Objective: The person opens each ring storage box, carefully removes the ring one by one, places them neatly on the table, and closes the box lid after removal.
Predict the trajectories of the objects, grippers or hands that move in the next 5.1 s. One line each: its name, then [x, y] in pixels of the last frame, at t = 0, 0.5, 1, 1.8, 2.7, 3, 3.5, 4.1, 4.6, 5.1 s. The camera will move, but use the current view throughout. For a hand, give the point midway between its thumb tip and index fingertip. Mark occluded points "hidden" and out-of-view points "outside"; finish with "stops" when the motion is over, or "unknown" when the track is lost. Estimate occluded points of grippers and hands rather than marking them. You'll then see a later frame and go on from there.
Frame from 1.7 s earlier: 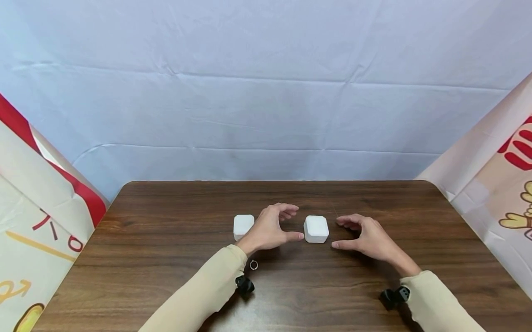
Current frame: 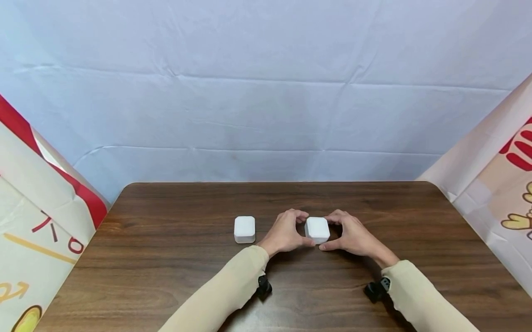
left hand: [318, 229] [320, 228] [321, 228] [320, 225] [319, 222] [319, 221] [320, 221] [319, 219] stops

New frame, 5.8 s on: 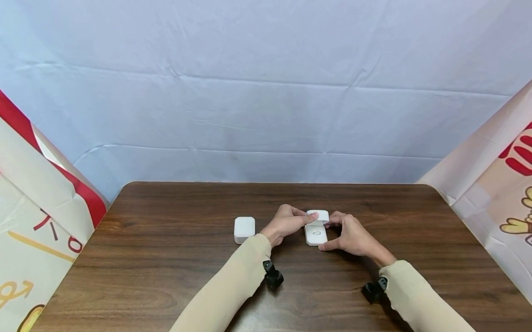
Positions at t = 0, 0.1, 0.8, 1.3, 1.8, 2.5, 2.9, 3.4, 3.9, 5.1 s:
left hand: [319, 216] [319, 215] [313, 218] [317, 229] [321, 233] [320, 233] [321, 233] stops

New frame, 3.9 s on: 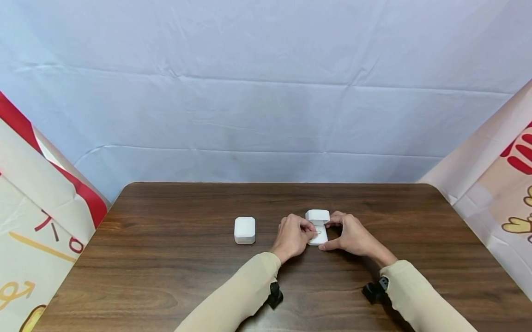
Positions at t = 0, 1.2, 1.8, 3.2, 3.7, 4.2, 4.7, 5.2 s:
silver ring: [318, 232] [321, 233] [323, 249] [325, 268] stops
left hand: [322, 233] [325, 234] [329, 253] [326, 269] [327, 269] [326, 260] [319, 235] [315, 216]

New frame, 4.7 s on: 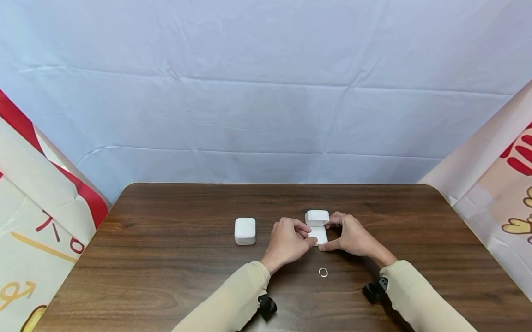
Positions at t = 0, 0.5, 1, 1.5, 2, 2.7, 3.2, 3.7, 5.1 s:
left hand: [320, 235] [315, 217] [314, 211] [316, 211] [317, 213] [320, 217] [321, 219] [323, 225] [322, 230]

